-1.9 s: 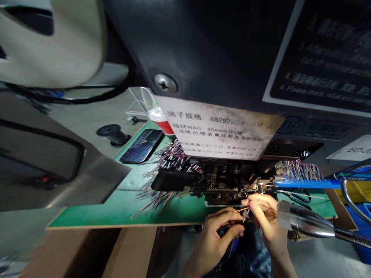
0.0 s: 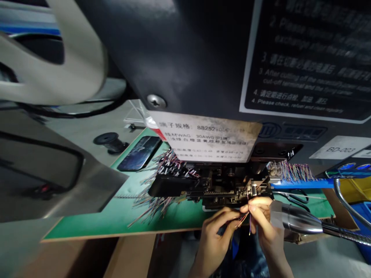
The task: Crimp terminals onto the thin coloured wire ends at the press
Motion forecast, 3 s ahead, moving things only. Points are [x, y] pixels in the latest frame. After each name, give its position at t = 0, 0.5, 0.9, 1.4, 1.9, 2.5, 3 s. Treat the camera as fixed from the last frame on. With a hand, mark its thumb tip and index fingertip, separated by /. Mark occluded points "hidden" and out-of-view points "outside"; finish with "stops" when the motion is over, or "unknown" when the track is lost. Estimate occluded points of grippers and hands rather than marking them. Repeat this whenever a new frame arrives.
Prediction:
left hand: [237, 217]/[244, 221] [235, 220]/[243, 225] [239, 225]/[243, 229] [239, 235]/[243, 234] [236, 224]/[243, 221] [234, 224]/[241, 223] [236, 228]/[243, 227]
right hand: [252, 203]/[249, 203] [246, 203]/[243, 200] [247, 206]/[243, 203] [250, 215]/[247, 221] [246, 204]/[242, 202] [245, 203]/[242, 201] [246, 208]/[242, 206]

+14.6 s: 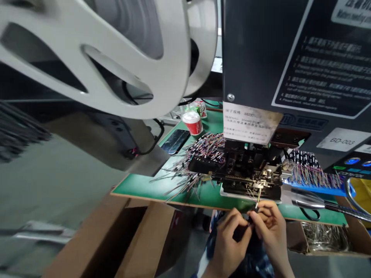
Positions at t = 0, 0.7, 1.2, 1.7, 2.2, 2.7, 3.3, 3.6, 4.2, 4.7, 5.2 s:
small multicoloured wire harness: [255, 210] [257, 225] [256, 213] [259, 216] [257, 210] [258, 215] [251, 212] [251, 214] [248, 220] [252, 214] [254, 208]
left hand: [247, 222]/[246, 232] [258, 214]/[254, 223] [249, 209]/[249, 197] [258, 215]/[254, 196] [253, 208]/[255, 213] [255, 213]/[256, 216] [252, 203]/[248, 209] [250, 201]/[246, 208] [245, 214]/[245, 222] [247, 209]/[248, 217] [256, 216]/[257, 219]
right hand: [251, 211]/[255, 209] [256, 231]/[257, 226] [253, 215]/[254, 216] [254, 222]/[255, 219] [253, 215]/[254, 210] [252, 224]/[249, 218] [244, 219]/[242, 216] [244, 221]/[242, 216] [244, 224]/[241, 222] [249, 218]/[247, 214] [256, 210]/[252, 207]

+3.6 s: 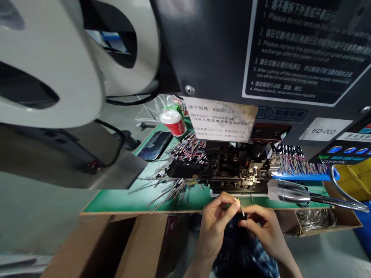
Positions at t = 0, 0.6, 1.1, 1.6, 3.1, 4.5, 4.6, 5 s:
small multicoloured wire harness: [243, 215] [240, 221] [244, 215] [246, 208] [245, 194] [244, 196] [244, 196] [243, 203]
left hand: [240, 202]/[237, 210] [236, 216]/[237, 224] [238, 211]/[239, 220] [248, 216]/[249, 218] [247, 204]/[253, 201] [246, 207]/[251, 205] [245, 208]/[250, 206] [243, 216]/[246, 215]
right hand: [236, 222]/[234, 217] [237, 226]/[234, 223] [241, 219]/[239, 215] [248, 210]/[243, 207] [248, 186]/[243, 187] [246, 188]/[243, 186] [246, 188]/[242, 187] [247, 194]/[244, 197]

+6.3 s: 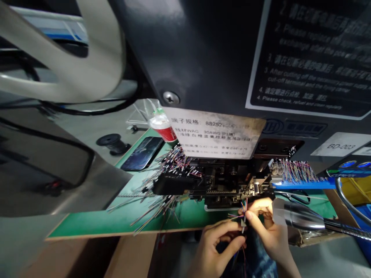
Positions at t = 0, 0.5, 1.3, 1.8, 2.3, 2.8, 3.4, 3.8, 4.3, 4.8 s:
small multicoloured wire harness: [243, 219] [244, 212] [245, 221] [245, 212] [244, 218] [245, 212] [244, 211] [244, 220] [244, 213] [244, 213]
left hand: [244, 236]/[249, 234] [243, 225]/[250, 222] [243, 238]/[247, 238] [242, 225]/[251, 224] [241, 234]/[247, 233] [242, 223]/[250, 222] [242, 221]/[248, 220] [242, 234]/[246, 236] [239, 222]/[248, 221] [240, 221]/[247, 222]
right hand: [248, 210]/[244, 213] [248, 202]/[244, 200] [248, 211]/[246, 214] [248, 202]/[244, 199] [248, 209]/[243, 210] [249, 204]/[246, 204] [248, 201]/[243, 201] [247, 210]/[244, 217] [248, 202]/[245, 201] [248, 201]/[245, 200]

